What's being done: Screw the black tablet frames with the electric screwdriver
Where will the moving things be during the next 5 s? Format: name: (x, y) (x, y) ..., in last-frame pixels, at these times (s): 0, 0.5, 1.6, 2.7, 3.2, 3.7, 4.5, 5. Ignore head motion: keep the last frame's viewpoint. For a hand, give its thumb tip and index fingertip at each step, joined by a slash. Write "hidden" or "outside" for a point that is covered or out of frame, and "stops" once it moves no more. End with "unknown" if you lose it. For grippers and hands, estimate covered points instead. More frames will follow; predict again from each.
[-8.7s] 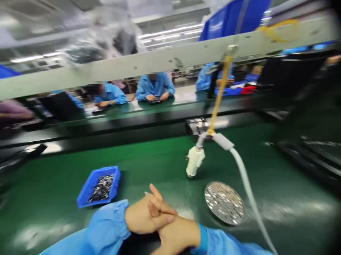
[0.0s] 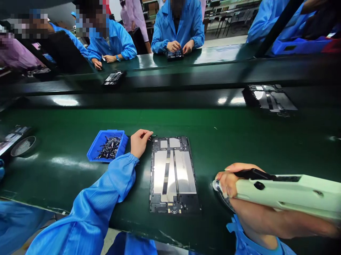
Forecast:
white electric screwdriver: (285, 194) (273, 192) (144, 117) (210, 132) outside hidden (322, 188) (289, 171)
black tablet frame: (173, 174) (173, 174) (173, 174) (169, 178) (171, 146) (172, 106) stops
left hand: (152, 133)/(150, 135) (155, 140)/(156, 140) (154, 139)/(157, 140) (160, 165)/(151, 170) (161, 135)/(155, 141) (155, 129)/(153, 126) (176, 175)/(186, 162) (178, 174)/(183, 163)
right hand: (252, 182)/(230, 171) (247, 181)/(230, 170) (142, 116)/(141, 122) (236, 135)/(184, 125) outside unknown

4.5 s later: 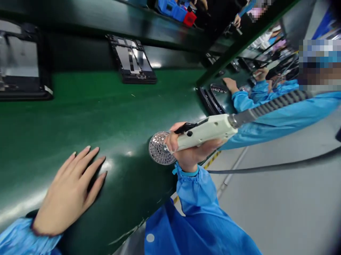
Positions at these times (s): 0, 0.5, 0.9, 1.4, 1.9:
white electric screwdriver: (205, 132) (188, 126) (189, 125) (218, 137) (213, 143)
black tablet frame: (132, 59) (132, 59) (132, 59) (132, 59) (115, 59)
left hand: (105, 178)/(111, 155) (107, 174)/(109, 158) (108, 173)/(110, 156) (94, 108)/(88, 107) (109, 66)/(100, 69)
right hand: (222, 143)/(173, 131) (198, 130)/(165, 127) (198, 131)/(165, 128) (244, 152)/(184, 134) (236, 155)/(181, 140)

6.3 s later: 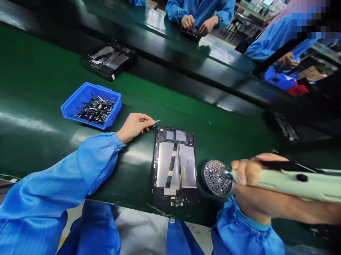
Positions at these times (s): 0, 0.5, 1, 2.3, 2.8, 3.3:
white electric screwdriver: (262, 162) (235, 126) (181, 98) (173, 101) (294, 105) hidden
black tablet frame: (175, 166) (175, 166) (175, 166) (175, 166) (172, 167) (172, 93)
small thin metal strip: (157, 122) (163, 127) (164, 127) (160, 126) hidden hidden
left hand: (156, 123)/(154, 125) (159, 125)/(160, 127) (160, 126)/(163, 128) (158, 125)/(158, 127) (160, 169)/(153, 162) (161, 86)/(156, 84)

